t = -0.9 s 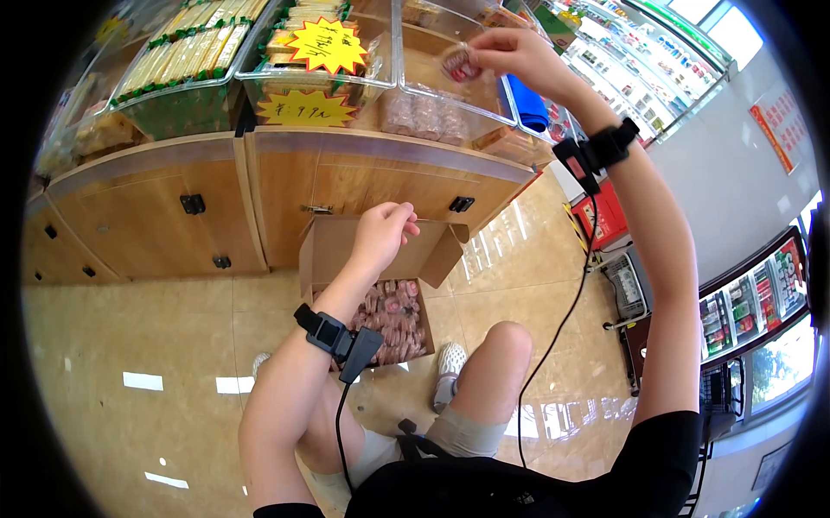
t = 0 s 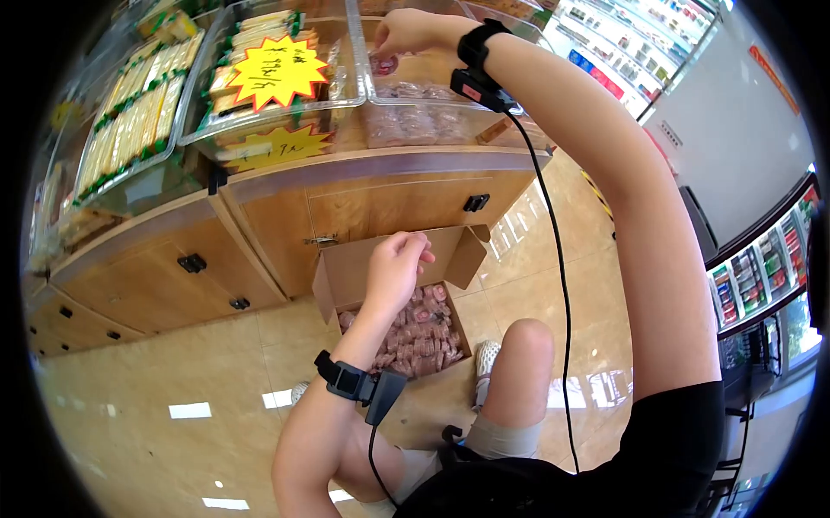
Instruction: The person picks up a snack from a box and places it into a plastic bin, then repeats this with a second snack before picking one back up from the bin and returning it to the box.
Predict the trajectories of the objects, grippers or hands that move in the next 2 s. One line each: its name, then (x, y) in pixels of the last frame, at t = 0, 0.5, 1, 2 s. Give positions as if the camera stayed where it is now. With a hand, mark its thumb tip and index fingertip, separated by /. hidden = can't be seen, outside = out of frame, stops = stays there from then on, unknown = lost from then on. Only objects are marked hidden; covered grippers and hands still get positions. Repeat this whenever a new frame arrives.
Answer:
small wrapped pink snack: (384, 62) (380, 77) (379, 89) (378, 87)
right hand: (378, 57)/(383, 50) (379, 72)/(378, 63) (382, 83)/(376, 74) (396, 72)/(389, 68)

